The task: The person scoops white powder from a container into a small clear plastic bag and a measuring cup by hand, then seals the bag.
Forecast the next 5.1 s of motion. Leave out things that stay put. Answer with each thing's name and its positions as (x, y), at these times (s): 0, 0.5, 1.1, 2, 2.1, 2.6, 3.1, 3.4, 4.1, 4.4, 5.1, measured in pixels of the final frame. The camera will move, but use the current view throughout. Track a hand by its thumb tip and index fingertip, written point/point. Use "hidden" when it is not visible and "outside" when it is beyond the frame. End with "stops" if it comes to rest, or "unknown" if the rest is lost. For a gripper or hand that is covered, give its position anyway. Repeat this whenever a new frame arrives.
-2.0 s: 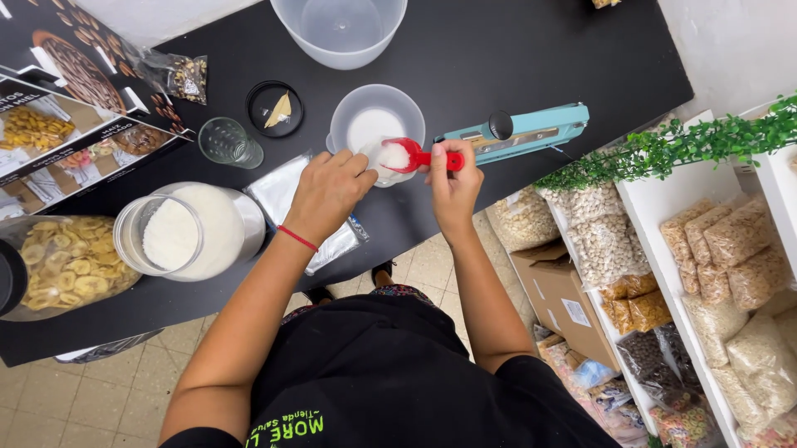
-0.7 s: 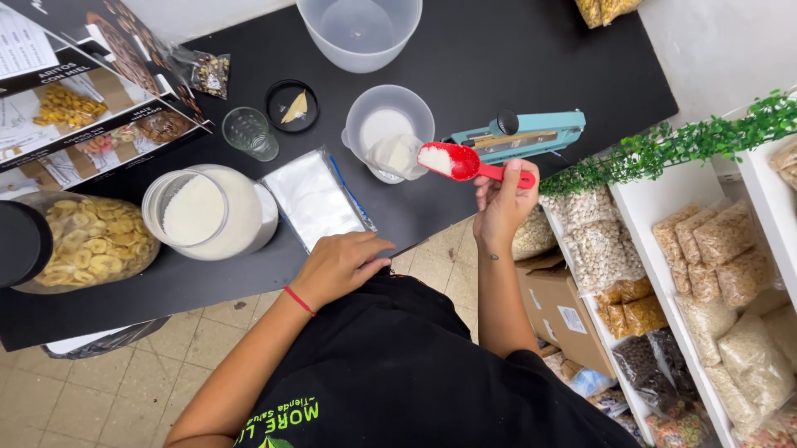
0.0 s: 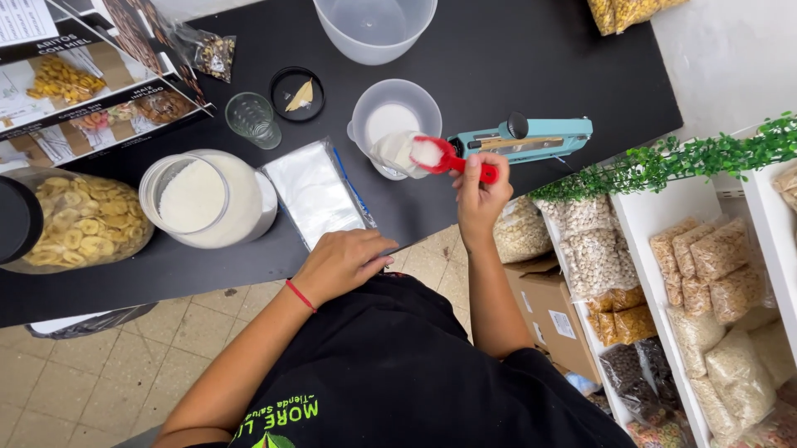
red plastic scoop: (447, 159) (463, 154) (478, 140) (200, 184) (192, 192) stops
small clear plastic bag: (397, 152) (397, 152) (397, 152) (397, 152) (397, 152) (397, 152) (403, 118) outside (374, 41) (377, 34) (377, 34)
left hand: (390, 260)/(393, 248) (399, 255)/(400, 246) (415, 253)/(416, 241) (302, 272)/(302, 254) (287, 262)/(279, 237) (344, 222)/(347, 185) (356, 194)/(334, 152) (342, 193)/(313, 160) (344, 218)/(339, 209) (327, 182)/(307, 164) (326, 204)/(324, 200)
right hand: (474, 156)/(470, 163) (509, 148)/(501, 151) (532, 130)/(518, 138) (192, 214)/(191, 195) (189, 242)/(177, 206) (402, 196)/(439, 146) (410, 92)/(422, 94) outside (372, 37)/(381, 12) (386, 60)/(384, 37) (373, 207)/(362, 195)

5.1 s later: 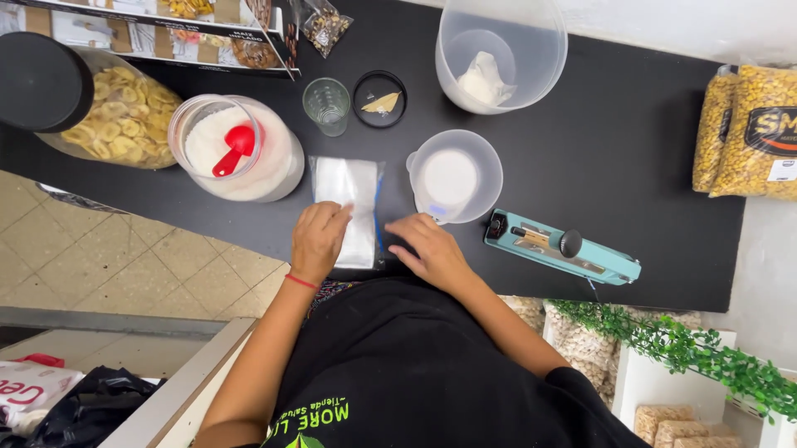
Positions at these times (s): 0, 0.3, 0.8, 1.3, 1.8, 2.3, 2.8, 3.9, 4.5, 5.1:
red plastic scoop: (237, 147) (237, 147) (237, 147) (237, 147) (237, 147) (237, 147) (237, 147) (237, 147) (237, 119) (213, 138)
small clear plastic bag: (345, 209) (348, 228) (349, 245) (298, 323) (242, 355) (186, 358) (223, 373) (216, 300) (194, 221) (180, 202)
left hand: (349, 216)/(350, 211) (373, 248)/(367, 247) (313, 231)/(311, 232) (283, 312)/(272, 275) (258, 333)/(256, 346) (263, 346)/(269, 352) (289, 340)/(300, 320) (182, 264)/(185, 263) (188, 202)/(185, 198) (206, 184)/(175, 123)
right hand: (391, 246)/(387, 230) (368, 254)/(368, 237) (405, 257)/(403, 264) (315, 309)/(331, 311) (285, 357)/(294, 318) (261, 384)/(259, 384) (274, 400)/(239, 362) (235, 204)/(219, 174) (245, 164)/(254, 151) (221, 148)/(215, 159)

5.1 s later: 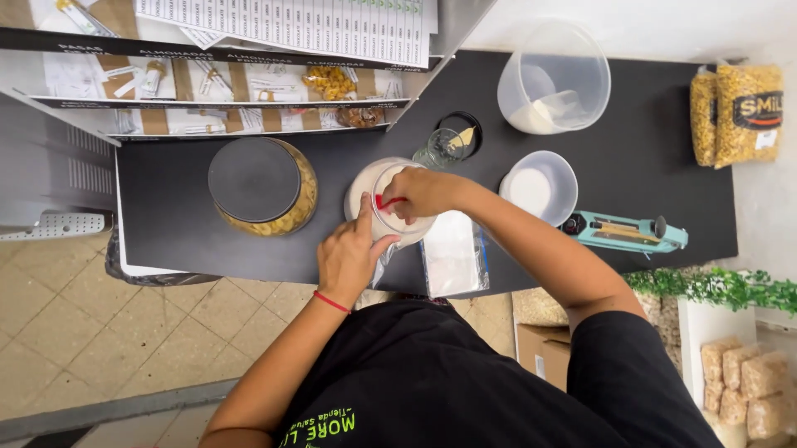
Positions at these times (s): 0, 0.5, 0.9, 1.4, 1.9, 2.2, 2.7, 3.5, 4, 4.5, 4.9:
red plastic scoop: (386, 202) (405, 196) (425, 193) (441, 191) (454, 202) (455, 219) (448, 235) (396, 259) (464, 232) (379, 188) (401, 203)
small clear plastic bag: (381, 261) (366, 264) (366, 270) (356, 262) (361, 290) (370, 289) (368, 288) (382, 279) (391, 267) (406, 261) (406, 266)
left hand: (398, 242)/(365, 196) (368, 266)/(365, 248) (369, 264)/(362, 251) (351, 258)/(351, 259) (361, 280)/(362, 253) (356, 274)/(353, 273) (361, 278)/(361, 279) (372, 280)/(374, 275) (377, 285)/(380, 282) (396, 275)/(395, 276) (397, 280)/(398, 280)
right hand: (399, 209)/(391, 219) (412, 193)/(410, 186) (463, 177)/(448, 179) (487, 177)/(470, 180) (509, 184)/(490, 187) (511, 196)/(491, 202) (493, 205)/(477, 213) (387, 267)/(386, 260) (479, 224)/(468, 225) (389, 198)/(392, 197) (401, 196)/(397, 202)

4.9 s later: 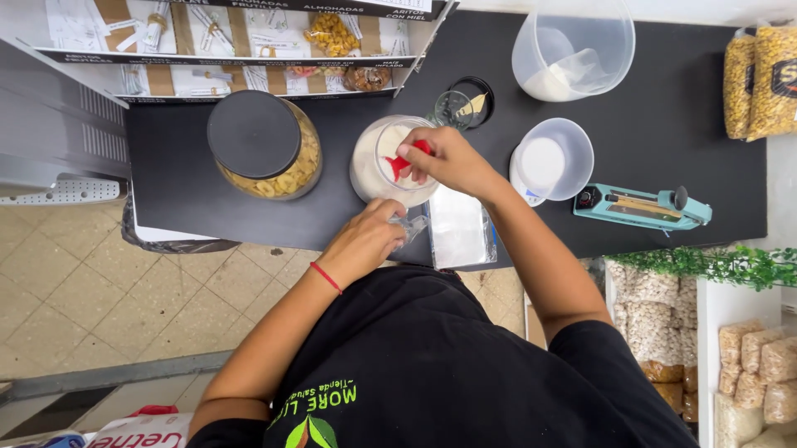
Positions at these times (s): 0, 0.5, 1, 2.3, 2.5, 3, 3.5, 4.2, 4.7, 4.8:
red plastic scoop: (401, 162) (434, 151) (458, 148) (679, 240) (682, 228) (679, 210) (684, 213) (670, 204) (620, 169) (622, 166)
small clear plastic bag: (407, 230) (396, 227) (399, 215) (531, 163) (531, 160) (531, 162) (517, 157) (526, 172) (520, 185) (523, 184)
left hand: (398, 243)/(399, 244) (397, 245)/(390, 251) (410, 236)/(407, 235) (589, 180)/(588, 176) (606, 197)/(598, 181) (593, 176)/(604, 178) (578, 153)/(589, 156) (596, 171)/(619, 165) (596, 175)/(610, 165) (594, 174)/(609, 160)
right hand: (401, 154)/(398, 160) (472, 130)/(460, 139) (510, 129)/(495, 138) (738, 253)/(718, 252) (743, 237)/(722, 236) (736, 212)/(716, 213) (738, 215)/(717, 218) (723, 212)/(702, 212) (618, 165)/(621, 167) (618, 165)/(622, 165)

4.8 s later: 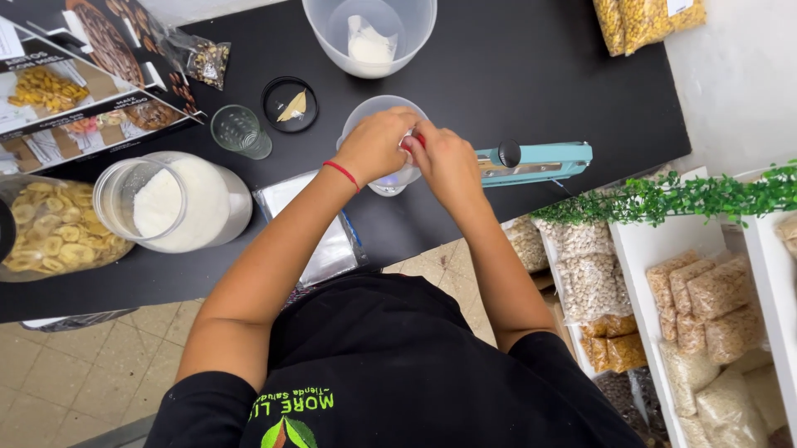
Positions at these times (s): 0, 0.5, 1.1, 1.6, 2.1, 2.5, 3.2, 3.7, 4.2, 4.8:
red plastic scoop: (416, 141) (461, 185) (497, 196) (127, 210) (151, 215) (125, 216) (211, 206) (286, 207) (479, 220) (482, 203)
small clear plastic bag: (398, 169) (412, 168) (411, 165) (410, 169) (410, 169) (410, 169) (410, 169) (410, 169) (406, 169) (414, 180)
clear jar of white powder: (173, 202) (173, 202) (173, 202) (173, 202) (174, 202) (173, 203) (196, 213) stops
left hand: (403, 154)/(418, 133) (394, 160)/(429, 153) (401, 185)/(423, 163) (205, 243)/(69, 239) (202, 226)/(105, 196) (195, 228)/(102, 197) (209, 244)/(123, 198) (217, 255)/(92, 238) (398, 199)/(405, 187) (410, 182)/(428, 168)
right hand: (409, 141)/(418, 139) (475, 188)/(473, 186) (555, 192)/(539, 191) (138, 219)/(138, 205) (149, 215)/(160, 215) (122, 197)/(127, 200) (261, 177)/(243, 188) (339, 177)/(317, 187) (545, 217)/(518, 215) (543, 201)/(520, 199)

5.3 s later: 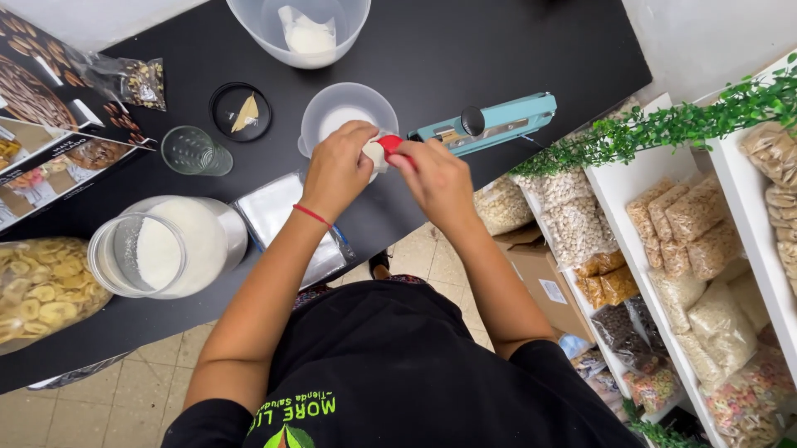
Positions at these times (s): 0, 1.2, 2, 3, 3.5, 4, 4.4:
red plastic scoop: (389, 147) (471, 189) (475, 178) (129, 270) (123, 282) (196, 233) (206, 224)
left hand: (361, 155)/(378, 134) (370, 160)/(387, 141) (333, 270)/(330, 257) (212, 267)/(109, 267) (199, 277)/(105, 264) (197, 280)/(100, 260) (200, 278)/(99, 258)
right hand: (394, 158)/(394, 153) (513, 175)/(497, 178) (527, 153)/(505, 159) (141, 270)/(133, 261) (114, 273)/(128, 273) (225, 198)/(217, 211) (243, 190)/(228, 204)

